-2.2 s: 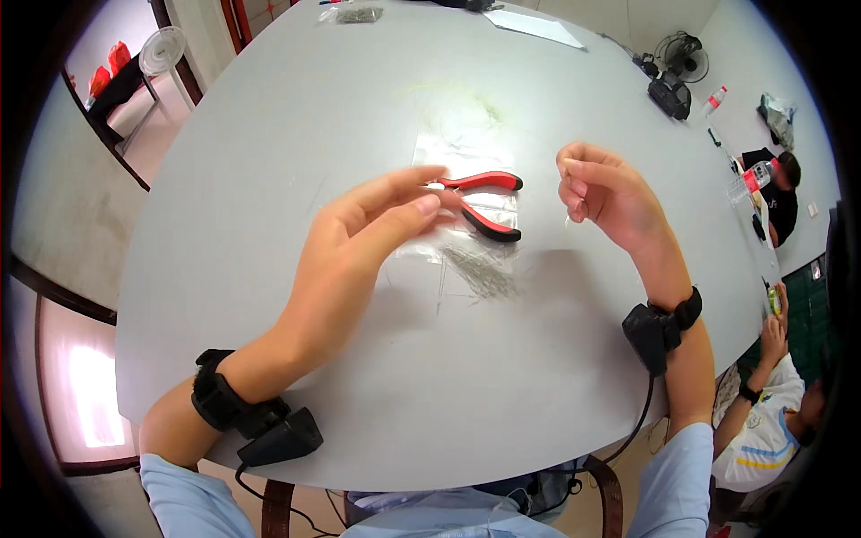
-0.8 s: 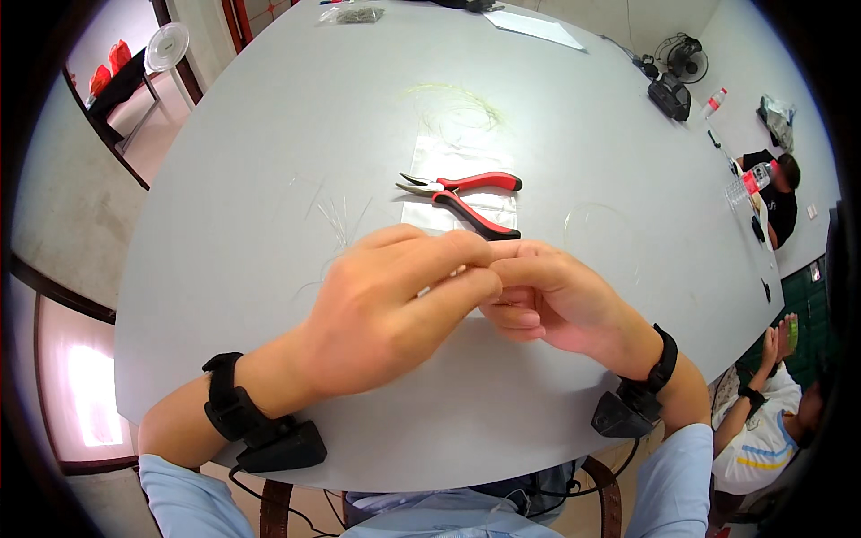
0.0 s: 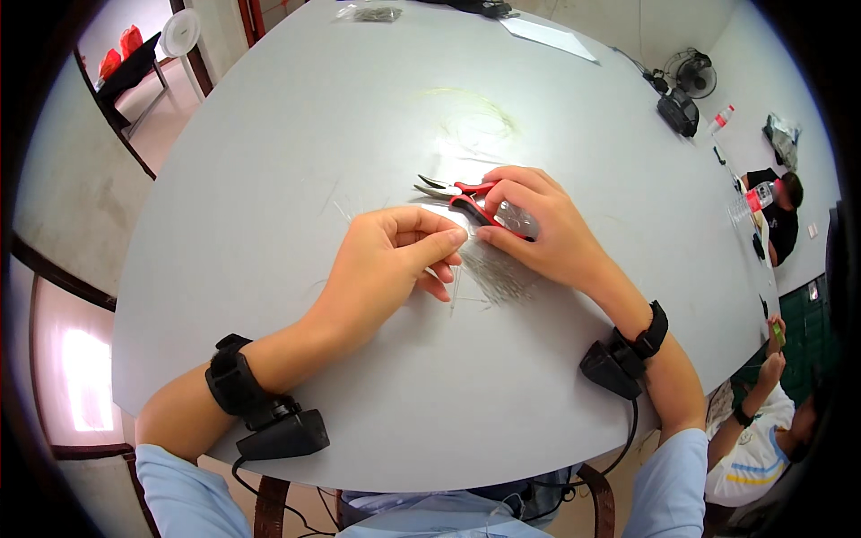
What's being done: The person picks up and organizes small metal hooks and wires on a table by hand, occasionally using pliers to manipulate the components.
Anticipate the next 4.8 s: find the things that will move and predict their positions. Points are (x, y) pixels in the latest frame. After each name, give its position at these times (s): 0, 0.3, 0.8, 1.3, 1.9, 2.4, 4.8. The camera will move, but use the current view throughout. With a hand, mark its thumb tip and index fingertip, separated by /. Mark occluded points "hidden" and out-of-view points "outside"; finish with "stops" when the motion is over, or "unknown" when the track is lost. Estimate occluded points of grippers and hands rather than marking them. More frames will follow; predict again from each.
red and black bent-nose pliers: (474, 200) (490, 186) (501, 201) (503, 208) (507, 196) (515, 183) (462, 196)
small metal hook: (465, 238) (452, 216) (447, 203) (453, 209) (453, 214) (459, 231) hidden
left hand: (461, 233)/(458, 246) (449, 214)/(450, 227) (436, 202)/(441, 210) (444, 209)/(448, 218) (451, 210)/(448, 224) (456, 220)/(453, 238) (438, 171)/(446, 177)
right hand: (490, 230)/(502, 211) (502, 208)/(515, 204) (508, 215)/(532, 224) (507, 212)/(522, 225) (513, 200)/(519, 217) (521, 186)/(539, 215) (458, 187)/(445, 178)

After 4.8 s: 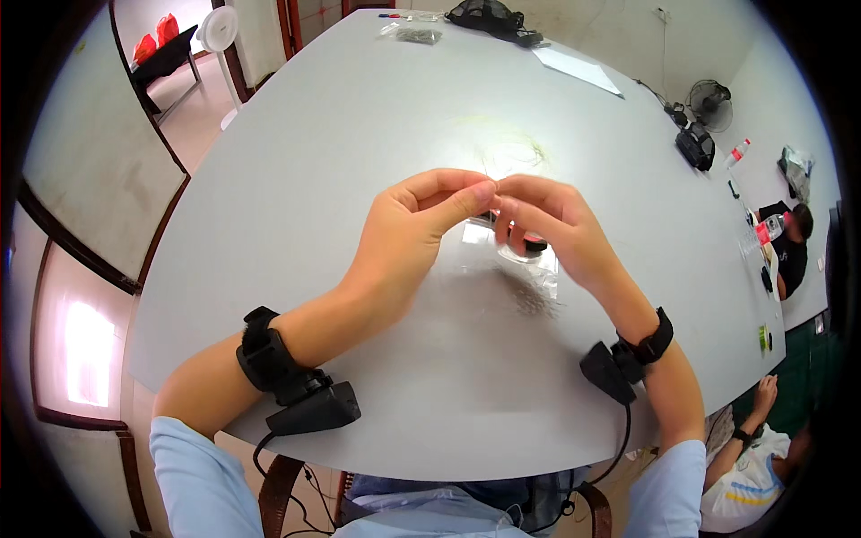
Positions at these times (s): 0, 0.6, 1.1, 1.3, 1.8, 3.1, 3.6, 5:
thin yellow-green line: hidden (504, 196) (525, 209) (541, 247) (535, 242) (541, 242) (538, 242) (533, 244)
left hand: (490, 190)/(493, 196) (480, 191)/(494, 211) (514, 217)/(522, 251) (533, 254)/(532, 279) (534, 260)/(544, 292) (513, 251)/(519, 239) (505, 263)/(516, 266) (503, 270)/(504, 287)
right hand: (501, 206)/(490, 197) (537, 166)/(518, 183) (540, 172)/(528, 201) (532, 182)/(524, 210) (520, 185)/(511, 215) (549, 164)/(538, 191) (546, 167)/(535, 193) (542, 170)/(524, 195)

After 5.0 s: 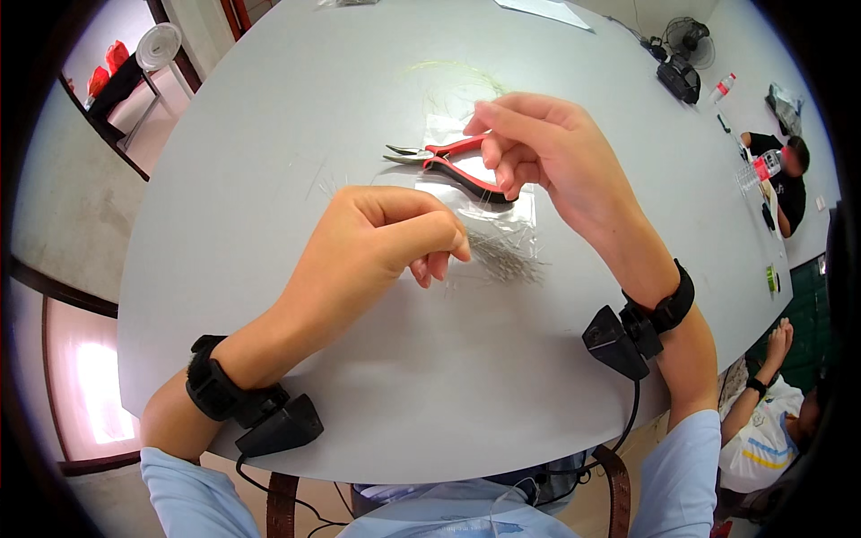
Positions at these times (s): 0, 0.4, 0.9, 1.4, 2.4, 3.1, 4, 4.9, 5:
thin yellow-green line: (487, 194) (486, 195) (485, 192) (491, 193) (475, 207) (462, 203) (448, 172) (471, 173) (478, 176)
left hand: (451, 232)/(457, 253) (446, 234)/(452, 254) (445, 239)/(454, 263) (445, 255)/(456, 275) (483, 222)/(498, 258) (482, 229)/(505, 260) (451, 166)/(495, 200) (460, 207)/(472, 213) (468, 221)/(479, 224)
right hand: (486, 102)/(470, 136) (493, 95)/(477, 125) (495, 91)/(483, 120) unknown

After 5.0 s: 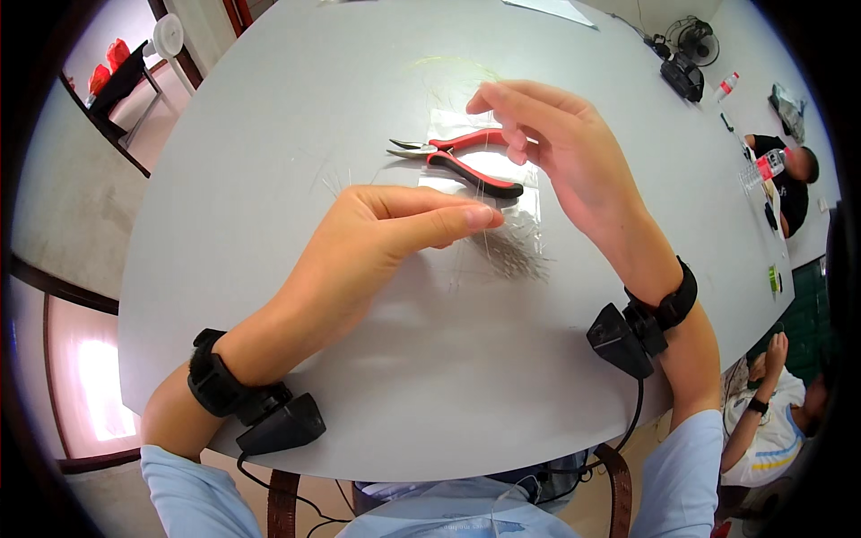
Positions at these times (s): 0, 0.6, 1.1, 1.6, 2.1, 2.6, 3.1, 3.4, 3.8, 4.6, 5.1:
thin yellow-green line: (484, 168) (487, 174) (481, 175) (480, 176) (444, 145) hidden hidden hidden hidden hidden hidden
left hand: (475, 214)/(485, 217) (479, 235)/(490, 240) (466, 232)/(468, 251) (455, 228)/(459, 246) (411, 149)/(433, 159) (414, 151)/(439, 153) (418, 148)/(441, 164) (413, 150)/(440, 157) (411, 151)/(439, 156) (408, 145)/(433, 148) (408, 147)/(432, 150)
right hand: (495, 88)/(476, 112) (500, 78)/(483, 108) (508, 79)/(490, 107) (509, 78)/(488, 102) (464, 134)/(444, 154) (447, 158)/(431, 180) (440, 174)/(424, 190) (442, 167)/(424, 183) (446, 159)/(428, 185) (430, 181)/(410, 195) (433, 178)/(409, 187)

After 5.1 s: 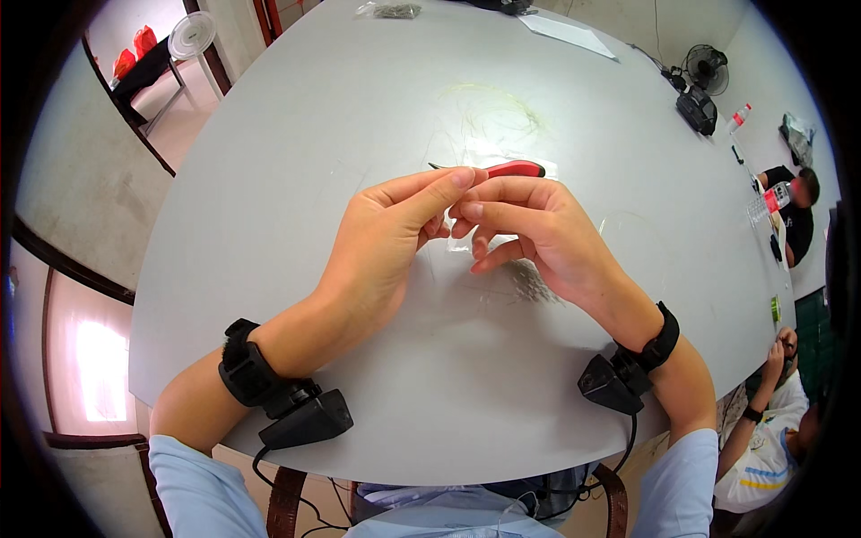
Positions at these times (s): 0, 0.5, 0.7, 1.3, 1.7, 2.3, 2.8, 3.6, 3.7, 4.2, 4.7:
thin yellow-green line: hidden hidden hidden hidden hidden (459, 209) (474, 199) (499, 182) (505, 178) (520, 162) (534, 173)
left hand: (458, 176)/(475, 179) (457, 174)/(474, 179) (459, 173)/(478, 180) (459, 173)/(477, 179) (459, 174)/(475, 178) (459, 168)/(476, 182) (455, 163)/(476, 176) (481, 192)/(490, 205) (482, 194)/(494, 209) (480, 199)/(489, 217) (487, 210)/(493, 226)
right hand: (479, 207)/(454, 213) (474, 210)/(447, 222) (480, 203)/(450, 221) (474, 213)/(450, 222) (483, 199)/(453, 206) (477, 226)/(469, 247) (477, 227)/(460, 246) (526, 149)/(492, 155) (530, 144)/(497, 149) (574, 113)/(543, 111) (601, 111)/(597, 128)

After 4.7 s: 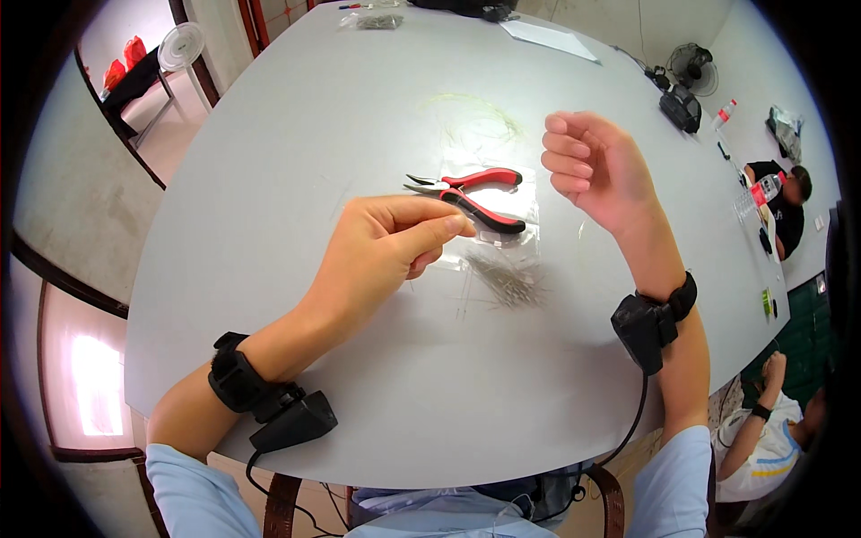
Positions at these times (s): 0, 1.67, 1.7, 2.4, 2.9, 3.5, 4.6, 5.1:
thin yellow-green line: (504, 182) (494, 180) (495, 181) (494, 201) (493, 217) (496, 221) (501, 125) hidden
left hand: (458, 220)/(466, 235) (447, 213)/(455, 227) (446, 211)/(454, 227) (446, 220)/(454, 234) (449, 224)/(456, 240) (456, 222)/(461, 241) (431, 180)/(446, 195) (431, 195)/(456, 206)
right hand: (572, 116)/(568, 133) (566, 135)/(566, 153) (564, 135)/(568, 154) (575, 114)/(572, 129) (508, 171)/(493, 149) (521, 203)/(514, 209) (520, 116)/(517, 125) (515, 103)/(517, 106)

